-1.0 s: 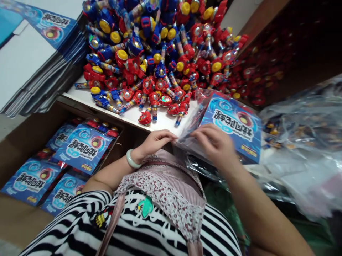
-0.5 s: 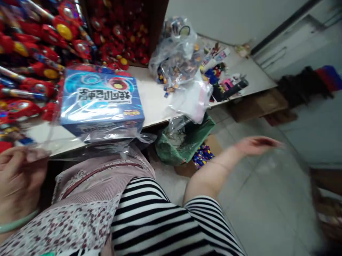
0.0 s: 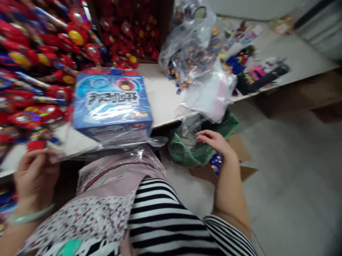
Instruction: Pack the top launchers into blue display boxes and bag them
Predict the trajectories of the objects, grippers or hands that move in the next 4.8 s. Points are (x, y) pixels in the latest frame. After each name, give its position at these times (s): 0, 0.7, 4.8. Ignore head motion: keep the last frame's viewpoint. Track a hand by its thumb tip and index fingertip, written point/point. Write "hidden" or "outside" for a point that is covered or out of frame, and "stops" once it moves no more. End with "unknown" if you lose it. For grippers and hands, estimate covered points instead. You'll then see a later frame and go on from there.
filled blue display box in clear bag: (112, 105) (122, 103) hidden
left hand: (52, 152)/(47, 152) (32, 163)/(68, 163) unknown
right hand: (193, 135)/(192, 134) (173, 146)/(163, 147) outside

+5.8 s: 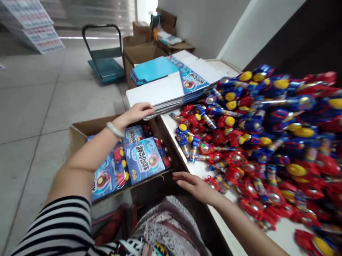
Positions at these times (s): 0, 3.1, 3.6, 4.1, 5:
folding blue and white display box: (171, 87) hidden outside outside outside

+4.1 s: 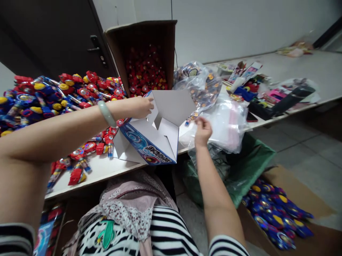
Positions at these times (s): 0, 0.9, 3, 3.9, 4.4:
folding blue and white display box: (152, 129) (141, 130) (120, 119) stops
light blue cardboard insert: hidden hidden (136, 139) (127, 130) (131, 139)
left hand: (149, 112)/(152, 112) (125, 96)/(131, 86) (108, 139)/(120, 140) (120, 133)/(117, 125) (129, 137)/(131, 133)
right hand: (197, 114)/(193, 111) (147, 125)/(154, 101) (161, 124)/(156, 125) (145, 113)/(147, 108) unknown

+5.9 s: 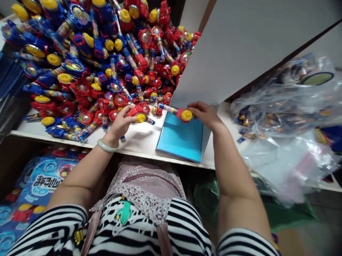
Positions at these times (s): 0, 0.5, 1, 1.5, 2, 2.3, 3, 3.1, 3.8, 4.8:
red top launcher: (181, 114) (184, 114) (188, 103) (186, 104) (183, 106) stops
red top launcher: (141, 114) (158, 128) (146, 114) (147, 113) (182, 109) (188, 117) (185, 119) (185, 119) (182, 121) (182, 121)
red top launcher: hidden hidden hidden hidden hidden (158, 105) (182, 106) (188, 113) (186, 137) (186, 135)
red top launcher: hidden hidden hidden hidden hidden hidden (161, 106) (161, 106) (160, 109) (147, 129)
left hand: (137, 117)/(135, 109) (165, 124)/(164, 123) (146, 106)/(147, 105) (146, 107)/(147, 105) (178, 98)/(175, 95) (162, 99)/(161, 96) (165, 115)/(166, 123) (172, 124)/(174, 135) (159, 113)/(163, 107) (142, 126)/(143, 120)
right hand: (189, 108)/(188, 107) (192, 106)/(188, 107) (183, 106)/(192, 92) (179, 110)/(184, 95) (175, 115)/(194, 90) (186, 119)/(196, 105) (182, 117)/(207, 92) (178, 117)/(204, 93) (182, 140)/(190, 129) (182, 140)/(190, 130)

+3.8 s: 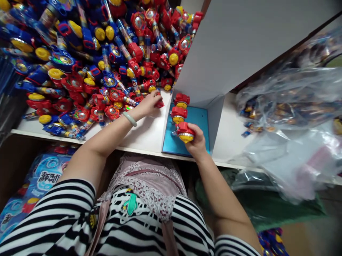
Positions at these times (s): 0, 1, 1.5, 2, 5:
red top launcher: (184, 132) (184, 130) (179, 131) (182, 129) (173, 119)
red top launcher: (159, 102) (142, 124) (159, 137) hidden (167, 136)
left hand: (158, 107)/(162, 100) (135, 121)/(137, 115) (158, 133)/(158, 128) (179, 135)/(186, 125) unknown
right hand: (181, 135)/(189, 123) (181, 135)/(188, 124) (176, 146)/(189, 123) unknown

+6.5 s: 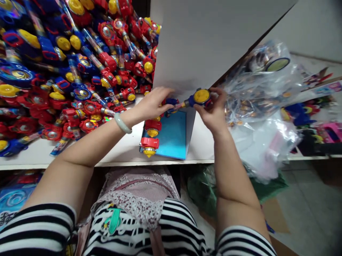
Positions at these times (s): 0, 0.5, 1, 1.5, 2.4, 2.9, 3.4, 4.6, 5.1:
blue top launcher: (198, 99) (203, 105) (194, 110) (186, 114) (188, 109) stops
blue top launcher: hidden hidden hidden hidden (196, 118) (178, 115) (173, 120) (171, 120) (171, 120)
blue top launcher: hidden hidden hidden hidden hidden hidden hidden (210, 102) (192, 126)
left hand: (177, 109)/(178, 95) (188, 105)/(195, 99) (137, 104)/(140, 104) unknown
right hand: (190, 104)/(206, 83) (194, 111)/(204, 95) (189, 116)/(192, 107) (187, 118)/(184, 109) (182, 123)/(200, 105) (176, 120)/(183, 105) (170, 126)/(173, 108) (196, 115)/(221, 82) (190, 130)/(194, 116)

